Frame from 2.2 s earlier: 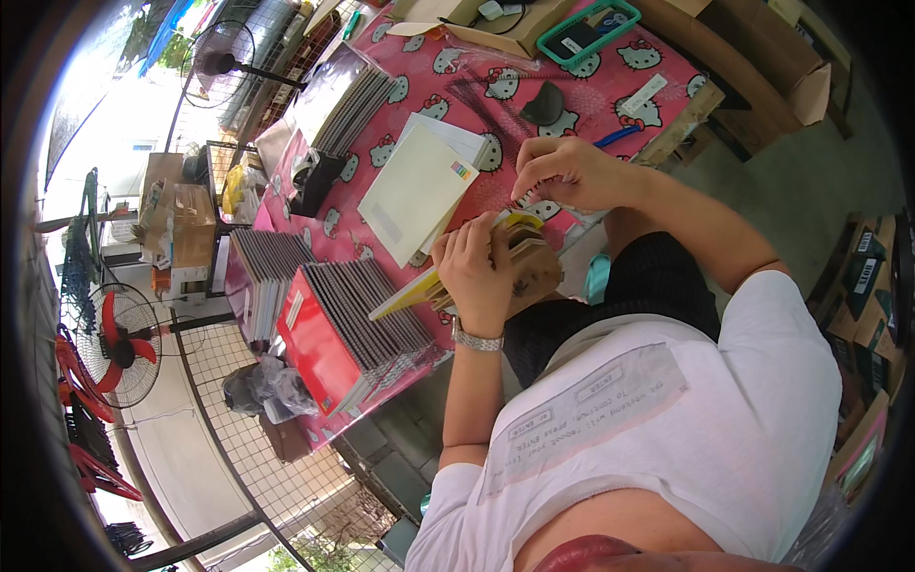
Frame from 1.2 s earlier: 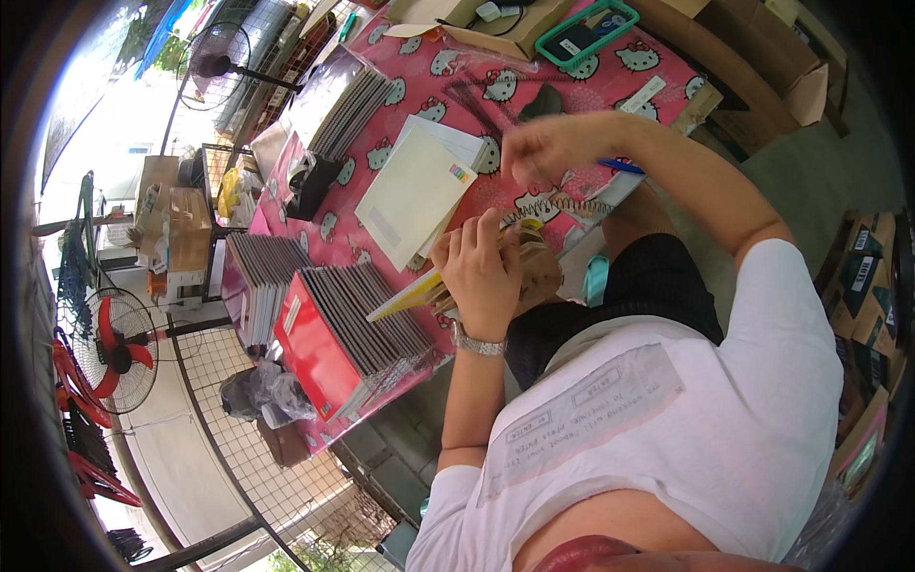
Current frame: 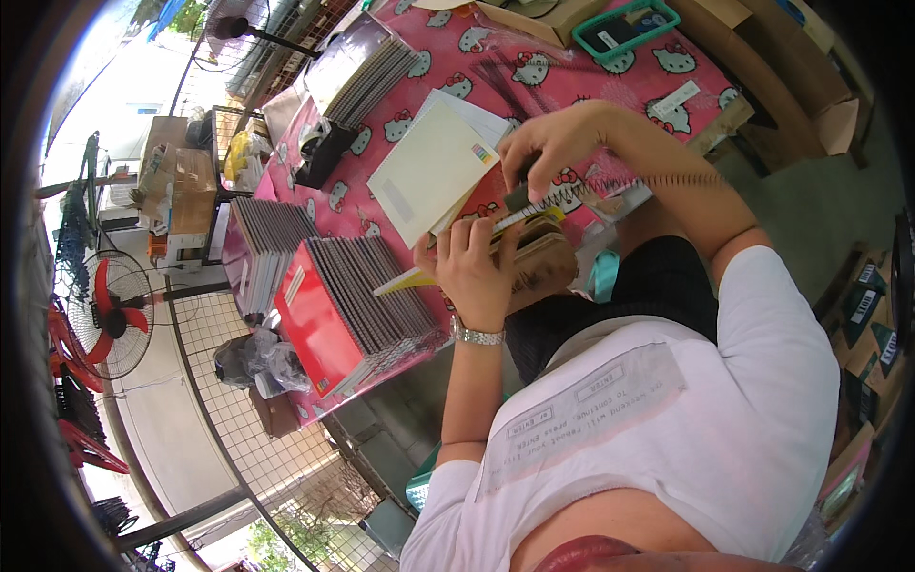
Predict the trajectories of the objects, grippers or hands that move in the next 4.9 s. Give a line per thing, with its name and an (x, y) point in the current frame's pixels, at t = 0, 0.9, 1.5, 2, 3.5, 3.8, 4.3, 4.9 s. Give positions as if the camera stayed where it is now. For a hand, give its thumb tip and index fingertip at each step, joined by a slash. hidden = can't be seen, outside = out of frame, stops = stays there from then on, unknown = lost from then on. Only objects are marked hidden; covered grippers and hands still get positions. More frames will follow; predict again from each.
yellow notebook: (465, 249) (470, 253) (481, 243) (484, 241) (502, 234) (519, 229) stops
black spiral coil: (615, 184) (568, 174) (562, 193) (558, 197) (534, 201) (569, 203) (570, 206) (563, 208)
dark green rubber pad: (520, 196) (521, 199) (527, 195) (479, 220) (427, 218) (467, 235) stops
left hand: (512, 226)/(491, 225) (485, 248)/(455, 245) (496, 243)/(459, 245) (490, 248)/(459, 247) (446, 271)/(425, 268) (465, 257)/(444, 255) (465, 261)/(446, 256) (463, 266)/(444, 258)
right hand: (541, 196)/(514, 206) (530, 221)/(501, 227) (533, 210)/(502, 220) (511, 222)/(479, 234) (442, 217)/(445, 218) (482, 232)/(490, 213) (517, 218)/(488, 221) (499, 215)/(473, 222)

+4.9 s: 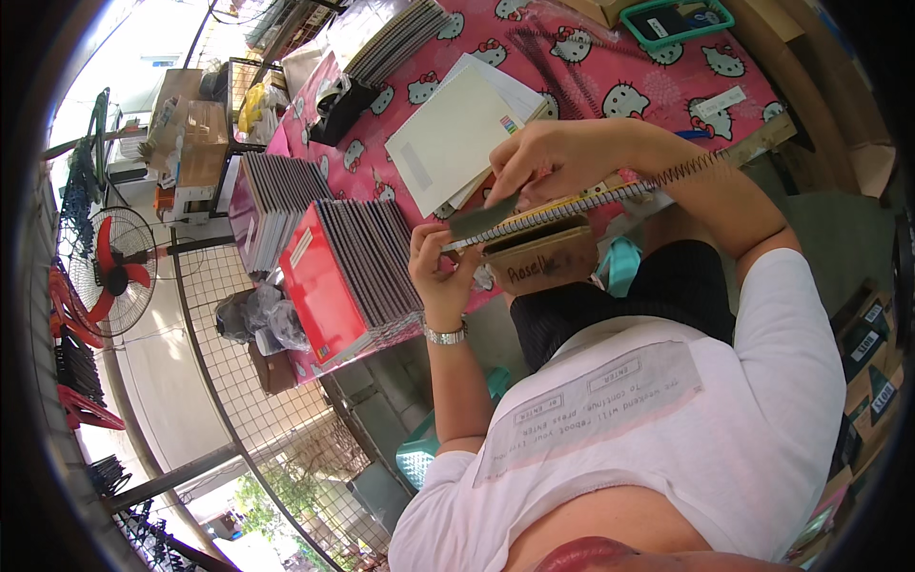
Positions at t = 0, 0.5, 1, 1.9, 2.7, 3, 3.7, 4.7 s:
yellow notebook: (540, 214) (539, 218) (532, 215) (539, 195) (541, 173) (548, 168) (544, 171) (323, 281)
black spiral coil: (593, 202) (582, 205) (562, 205) (529, 184) (511, 152) (515, 143) (514, 154) (351, 260)
dark green rubber pad: (480, 219) (480, 210) (498, 153) (721, 87) stops
blue-handled pliers: (686, 136) (686, 136) (693, 136) (705, 136) (457, 249) (487, 264) (489, 271) (669, 140)
left hand: (478, 244)/(459, 235) (475, 247)/(456, 236) (463, 245)/(443, 235) (430, 221)/(434, 213) (437, 222)/(434, 217) (441, 224)/(434, 219) (439, 231)/(433, 230) (319, 354)/(313, 348)
right hand: (524, 199)/(495, 204) (514, 200)/(479, 213) (539, 137)/(512, 136) (678, 151)/(691, 108) (457, 262)/(455, 235) (462, 246)/(459, 252) (463, 260)/(460, 253) (509, 104)/(528, 84)

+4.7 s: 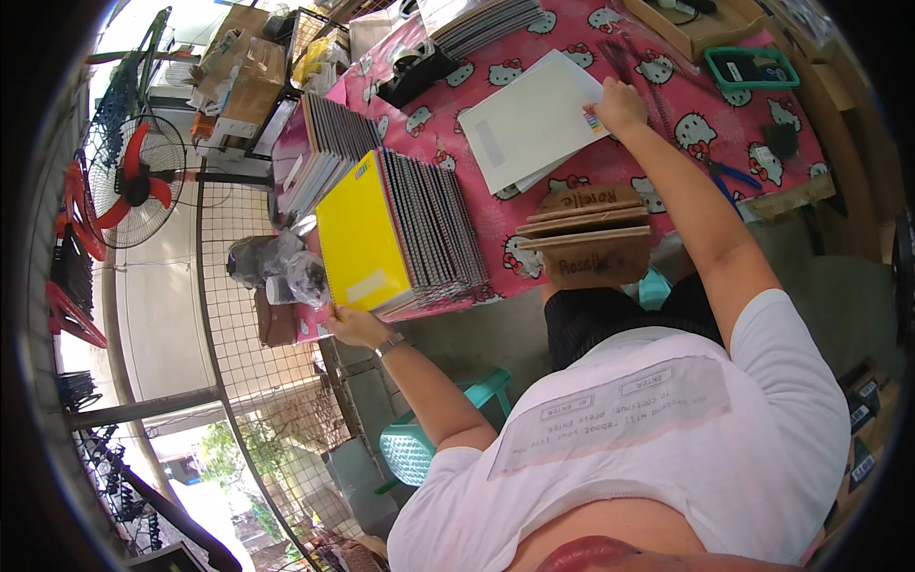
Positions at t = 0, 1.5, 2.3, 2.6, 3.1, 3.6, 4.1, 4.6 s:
cream white notebook: (532, 120) (548, 188) (524, 222) (518, 219) (522, 210) (518, 216) (517, 217) (522, 211)
black spiral coil: hidden hidden hidden hidden (704, 195) (675, 206) (683, 198) (709, 210)
left hand: (337, 309)/(332, 302) (502, 222)/(483, 201) (624, 215)/(622, 192) (654, 207)/(625, 193) (655, 202)/(645, 189) (637, 212)/(639, 195) (647, 200)/(639, 182) (649, 205)/(644, 188)
right hand: (587, 107)/(607, 93) (625, 205)/(624, 170) (649, 63)/(644, 49) (645, 53)/(632, 28) (696, 203)/(683, 182) (684, 211)/(670, 200) (679, 205)/(667, 179) (728, 118)/(724, 103)

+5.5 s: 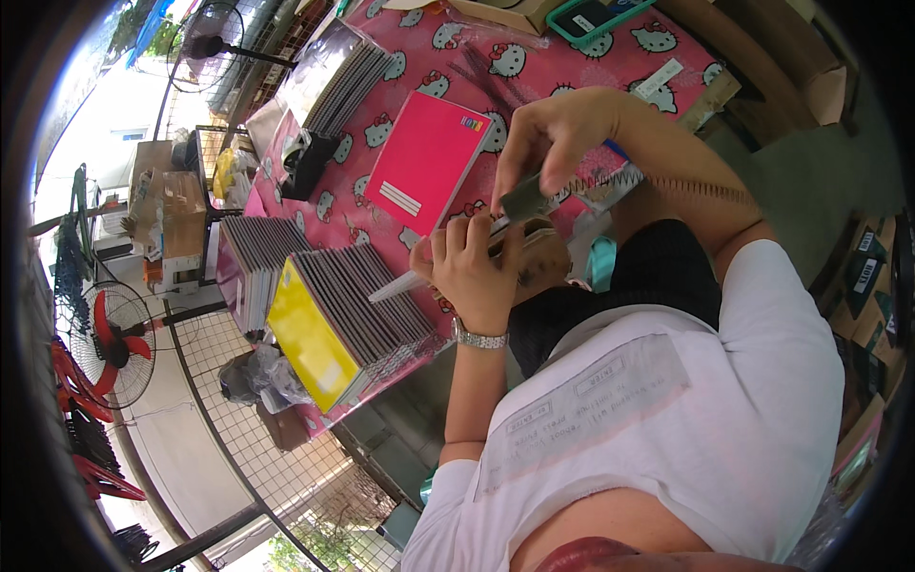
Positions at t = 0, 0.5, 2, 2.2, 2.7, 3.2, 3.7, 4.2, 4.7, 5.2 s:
dark green rubber pad: (525, 199) (501, 203) (464, 233) (458, 235) (435, 237) (458, 242) (431, 231) (419, 243) (573, 83) (566, 93)
blue-handled pliers: (615, 147) (615, 147) (615, 147) (615, 147) (615, 147) (615, 147) (615, 147) (615, 147) (615, 147) (538, 200)
cream white notebook: (415, 276) (450, 253) (453, 260) (451, 265) (477, 245) (509, 241) (497, 237) (495, 230) (501, 211) (484, 188)
black spiral coil: (622, 182) (573, 171) (552, 189) (550, 192) (529, 208) (547, 227) (539, 211) (518, 214) (490, 203) (461, 168)
left hand: (515, 223)/(487, 221) (504, 231)/(476, 226) (469, 257)/(438, 258) (471, 259)/(440, 257) (454, 268)/(420, 265) (450, 274)/(432, 266) (444, 271)/(427, 260) (434, 268)/(414, 258) (414, 258)/(402, 249) (409, 244)/(402, 246)
right hand: (540, 202)/(502, 201) (524, 205)/(491, 201) (483, 229)/(447, 239) (475, 233)/(443, 241) (466, 237)/(440, 246) (464, 240)/(444, 247) (457, 235)/(446, 246) (445, 240)/(415, 249) (583, 111)/(576, 70) (547, 223)/(541, 166)

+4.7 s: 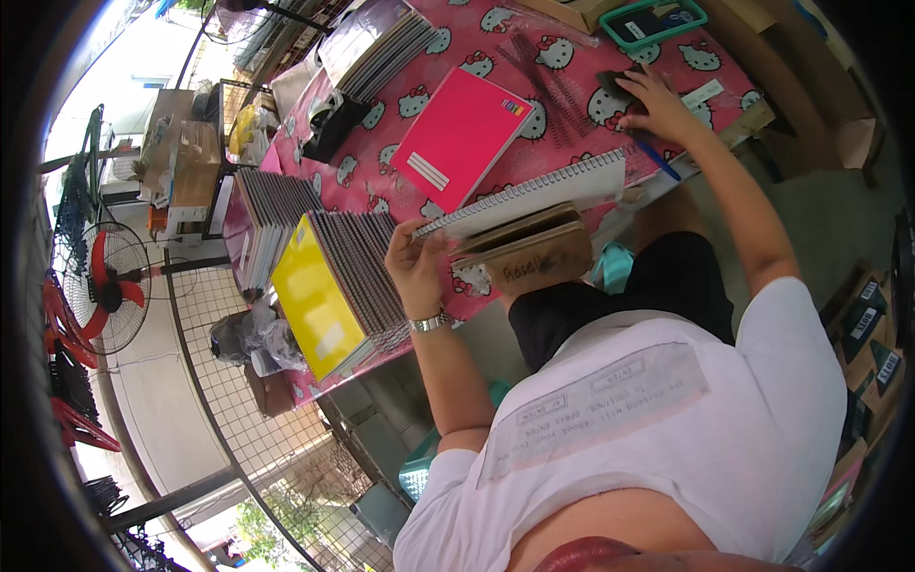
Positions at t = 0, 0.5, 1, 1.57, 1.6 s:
blue-handled pliers: (653, 154) (582, 183) (483, 250) (511, 248) (530, 241)
cream white notebook: (532, 197) (517, 172) (530, 174) (485, 203) (454, 220)
black spiral coil: (522, 187) (497, 149) (496, 149) (483, 180) (452, 203)
left hand: (437, 232)/(427, 221) (434, 217)/(426, 218) (429, 238)/(429, 224) (382, 256)/(370, 245) (351, 273)/(336, 262)
right hand: (620, 115)/(618, 73) (580, 213)/(583, 157) (494, 267)/(474, 226) (525, 271)/(506, 237) (547, 257)/(528, 219)

